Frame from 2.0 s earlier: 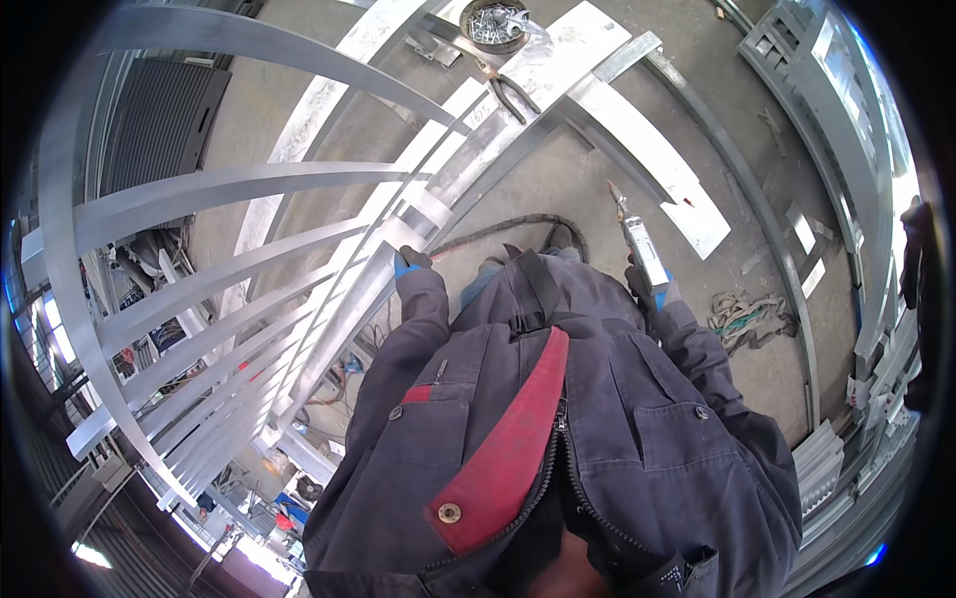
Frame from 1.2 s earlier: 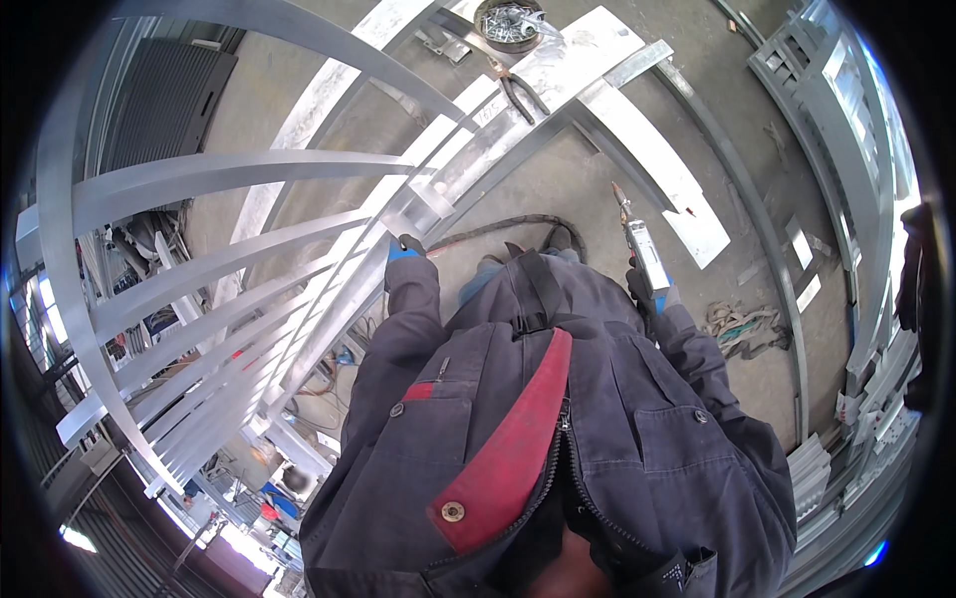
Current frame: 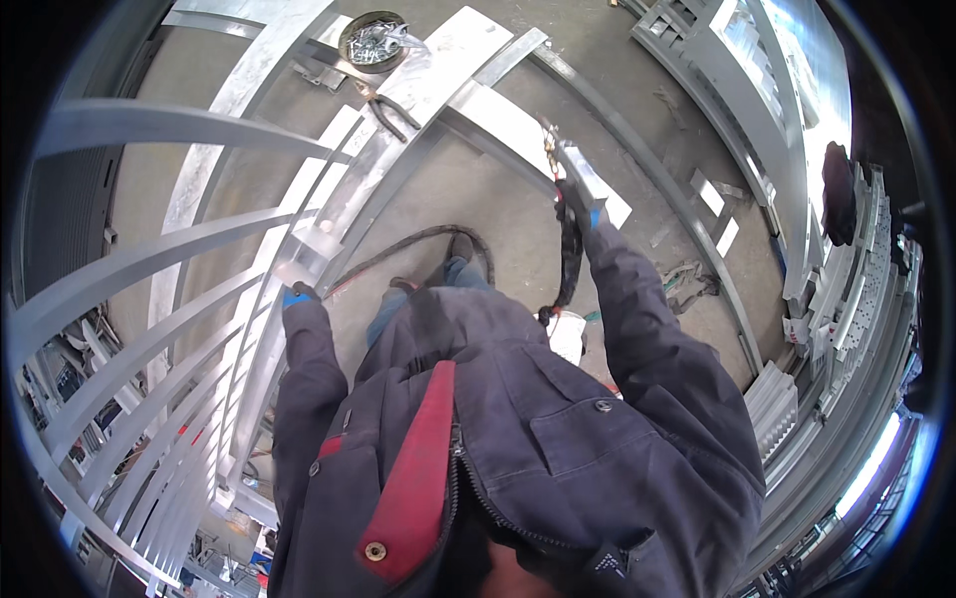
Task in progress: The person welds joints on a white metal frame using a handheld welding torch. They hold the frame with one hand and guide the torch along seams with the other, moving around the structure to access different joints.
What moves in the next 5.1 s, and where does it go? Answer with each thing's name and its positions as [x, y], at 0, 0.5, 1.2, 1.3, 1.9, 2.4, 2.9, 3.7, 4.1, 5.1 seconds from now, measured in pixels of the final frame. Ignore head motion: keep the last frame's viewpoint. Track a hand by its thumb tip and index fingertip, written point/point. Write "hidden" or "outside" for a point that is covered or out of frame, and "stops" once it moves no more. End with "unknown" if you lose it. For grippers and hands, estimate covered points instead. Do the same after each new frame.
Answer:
handheld welding torch with cable: [574, 167] [558, 69] [535, 89] [534, 88] [515, 78] stops
white metal railing frame: [164, 329] [157, 372] [161, 348] [161, 346] [158, 360] [147, 345] [149, 322] [154, 317] [136, 333] [127, 336]
left hand: [299, 283]/[302, 289] [298, 297]/[306, 306] [293, 297]/[298, 309] [294, 297]/[300, 308] [303, 283]/[308, 294] [312, 275]/[314, 274] [275, 290]/[251, 270] [276, 266]/[264, 258] [281, 267]/[269, 257] [277, 278]/[264, 263]
right hand: [559, 184]/[560, 188] [550, 71]/[546, 82] [539, 104]/[545, 107] [539, 115]/[550, 114] [437, 175]/[447, 162] [325, 260]/[339, 238] [325, 260]/[334, 247] [325, 262]/[334, 247] [330, 272]/[328, 263] [325, 250]/[336, 245]

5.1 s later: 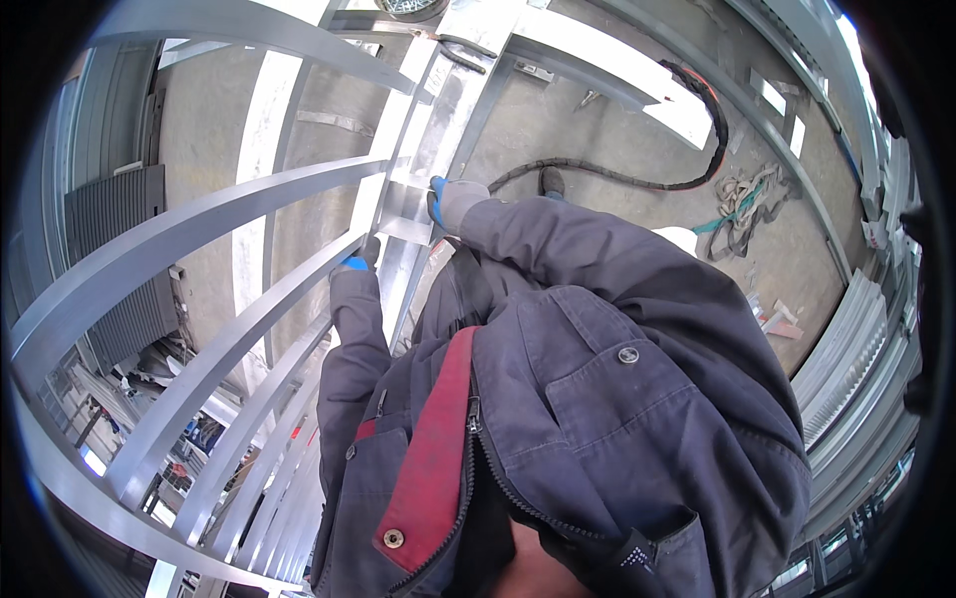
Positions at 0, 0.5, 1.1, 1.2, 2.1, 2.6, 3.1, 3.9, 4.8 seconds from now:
white metal railing frame: [217, 344] [220, 341] [214, 348] [213, 353] [207, 355] [206, 353] [205, 358] [220, 341] [344, 196]
right hand: [429, 196]/[438, 190] [432, 193]/[435, 183] [426, 186]/[433, 186] [429, 188]/[436, 188] [427, 188]/[433, 178] [416, 177]/[419, 170] [406, 178]/[414, 171] [453, 124]/[452, 102] [587, 219]/[586, 207]

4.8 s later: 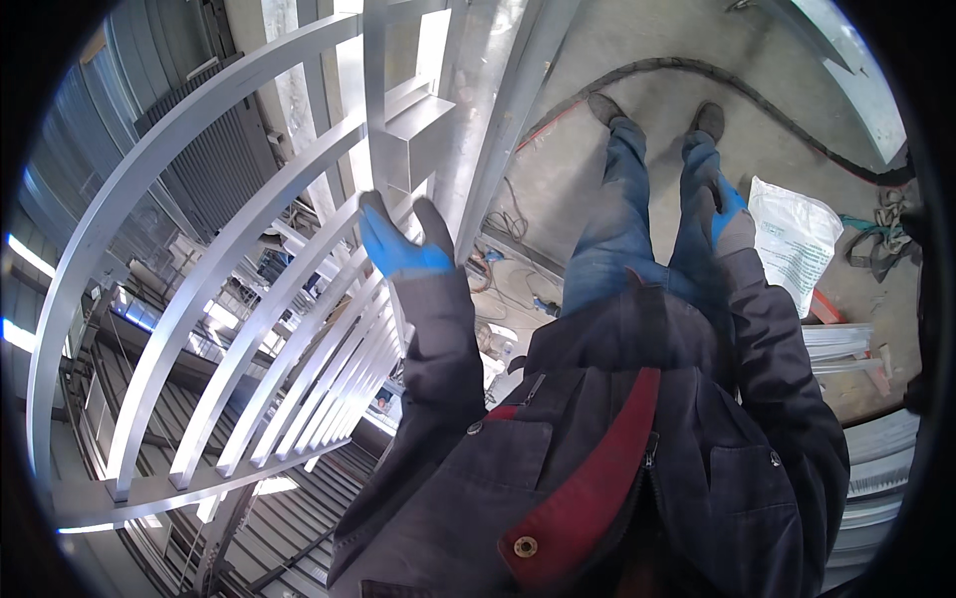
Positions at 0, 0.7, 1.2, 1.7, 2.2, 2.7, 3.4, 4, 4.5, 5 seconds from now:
white metal railing frame: [246, 306] [238, 302] [251, 308] [281, 310] [308, 231] [289, 314] stops
left hand: [433, 201]/[367, 198] [418, 147]/[353, 152] [402, 210]/[394, 206] [370, 179]/[371, 169] [380, 156]/[375, 153] [536, 261]/[531, 249] [699, 262]/[682, 244] unknown
right hand: [704, 189]/[711, 169] [751, 201]/[759, 178] [685, 157]/[695, 131] outside outside unknown

